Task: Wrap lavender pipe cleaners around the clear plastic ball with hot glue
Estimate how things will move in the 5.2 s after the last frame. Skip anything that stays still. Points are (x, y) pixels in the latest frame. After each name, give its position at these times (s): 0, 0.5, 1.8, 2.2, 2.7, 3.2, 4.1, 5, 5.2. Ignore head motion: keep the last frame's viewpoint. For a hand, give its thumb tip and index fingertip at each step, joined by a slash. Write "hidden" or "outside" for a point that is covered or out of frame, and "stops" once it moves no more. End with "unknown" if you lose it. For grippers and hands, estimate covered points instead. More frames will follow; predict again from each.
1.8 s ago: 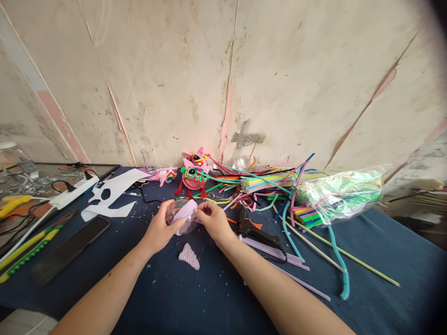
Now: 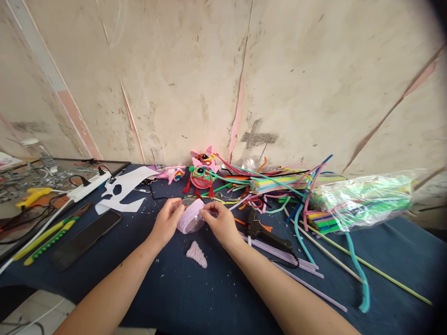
left hand: (183, 205)/(182, 200) (171, 199)/(171, 196) (183, 212)/(178, 196) (183, 213)/(178, 196) (184, 213)/(178, 199) (184, 218)/(178, 194) (187, 226)/(180, 197) (190, 229)/(184, 199) (190, 230)/(185, 199)
right hand: (202, 210)/(204, 211) (216, 201)/(214, 199) (198, 221)/(196, 202) (197, 224)/(192, 205) (197, 226)/(189, 208) (197, 223)/(191, 210) (199, 210)/(202, 200) stops

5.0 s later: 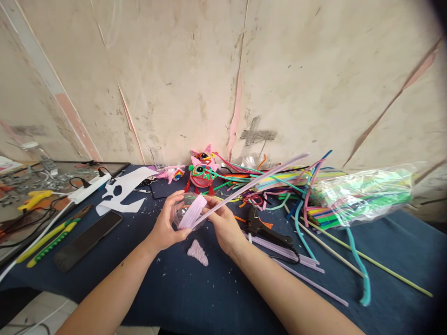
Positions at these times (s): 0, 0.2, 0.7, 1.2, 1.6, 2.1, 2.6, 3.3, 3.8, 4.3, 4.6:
clear plastic ball wrapped with lavender pipe cleaners: (189, 211) (189, 212) (190, 212) (190, 211) (182, 205) (177, 202) (176, 200) (185, 207) (187, 211) stops
black hot glue gun: (257, 227) (257, 227) (257, 227) (257, 227) (257, 227) (257, 227) (268, 219) (220, 210) (209, 224) stops
left hand: (190, 228)/(183, 198) (190, 229)/(184, 199) (191, 228)/(184, 198) (190, 225)/(183, 196) (177, 208)/(171, 191) (169, 202)/(169, 187) (171, 201)/(170, 187) (176, 209)/(177, 191) (183, 216)/(181, 193) stops
right hand: (201, 208)/(202, 200) (201, 209)/(203, 199) (199, 210)/(201, 199) (201, 207)/(202, 199) (219, 192)/(219, 188) (268, 219)/(264, 213) (274, 230)/(269, 217) (227, 219)/(222, 223) (217, 239)/(217, 240) stops

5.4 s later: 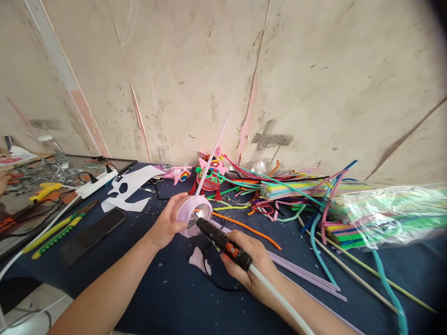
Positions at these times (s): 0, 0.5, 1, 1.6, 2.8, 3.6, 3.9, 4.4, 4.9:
black hot glue gun: (224, 244) (229, 237) (229, 238) (229, 238) (252, 239) (261, 261) stops
left hand: (188, 224)/(188, 195) (188, 225)/(188, 195) (188, 224)/(187, 194) (188, 225)/(188, 195) (184, 217)/(183, 194) (189, 228)/(187, 197) (188, 228)/(186, 196) (191, 233)/(189, 197) (191, 234)/(189, 197)
right hand: (225, 250)/(225, 253) (227, 244)/(226, 246) (227, 245)/(227, 248) (227, 245)/(227, 245) (266, 246)/(258, 240) (203, 213)/(202, 213) (202, 211)/(201, 214) (205, 214)/(206, 215) (206, 216)/(208, 215)

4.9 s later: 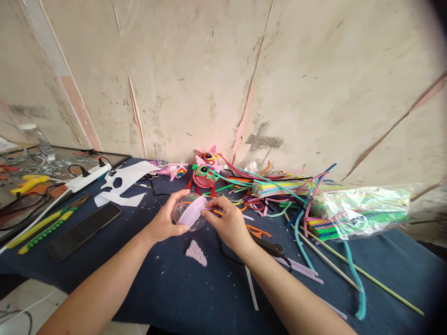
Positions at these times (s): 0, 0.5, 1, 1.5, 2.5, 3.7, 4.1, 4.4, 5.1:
clear plastic ball wrapped with lavender pipe cleaners: (190, 212) (192, 215) (192, 220) (190, 220) (192, 222) (191, 218) (191, 217) (191, 216) (190, 220)
left hand: (189, 227)/(188, 192) (192, 230)/(191, 196) (193, 224)/(191, 200) (192, 222)/(189, 200) (193, 229)/(193, 204) (191, 220)/(188, 199) (191, 222)/(188, 198) (190, 220)/(189, 196) (188, 212)/(190, 200)
right hand: (204, 211)/(206, 210) (204, 212)/(206, 211) (201, 215)/(203, 215) (203, 214)/(203, 213) (201, 219)/(200, 221) (205, 213)/(201, 217) stops

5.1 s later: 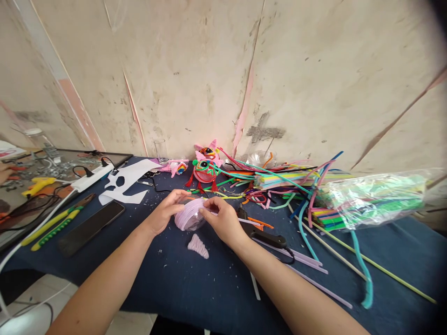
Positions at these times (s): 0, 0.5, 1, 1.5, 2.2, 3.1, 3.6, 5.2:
clear plastic ball wrapped with lavender pipe cleaners: (190, 215) (187, 216) (186, 217) (185, 218) (183, 217) (179, 198) (190, 208) (182, 202)
left hand: (188, 207)/(190, 195) (189, 215)/(186, 197) (188, 216)/(187, 198) (189, 216)/(187, 199) (184, 215)/(183, 198) (166, 189)/(172, 187) (180, 195)/(186, 193) (169, 192)/(174, 188)
right hand: (202, 210)/(204, 209) (201, 215)/(198, 213) (199, 213)/(198, 216) (196, 216)/(196, 219) (224, 189)/(225, 195) (218, 191)/(218, 194) (188, 218)/(195, 189) (214, 159)/(213, 166)

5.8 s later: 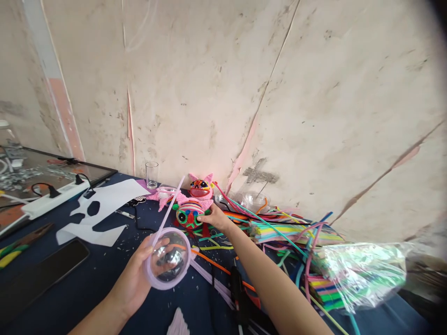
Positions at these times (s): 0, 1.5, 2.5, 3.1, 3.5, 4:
clear plastic ball wrapped with lavender pipe cleaners: (168, 258) (165, 256) (161, 255) (156, 309) outside (167, 280)
green, red and pink lion head ornament: (191, 213) (211, 185) (226, 170) (202, 188) (186, 198) (233, 187)
left hand: (155, 242)/(162, 233) (152, 241)/(159, 232) (148, 241)/(154, 232) (132, 295)/(169, 251) (138, 330)/(183, 281) (152, 263)/(171, 240)
right hand: (197, 217)/(197, 202) (218, 193)/(218, 181) (233, 171)/(231, 170) (219, 184)/(202, 184) (203, 197)/(188, 194) (241, 189)/(240, 186)

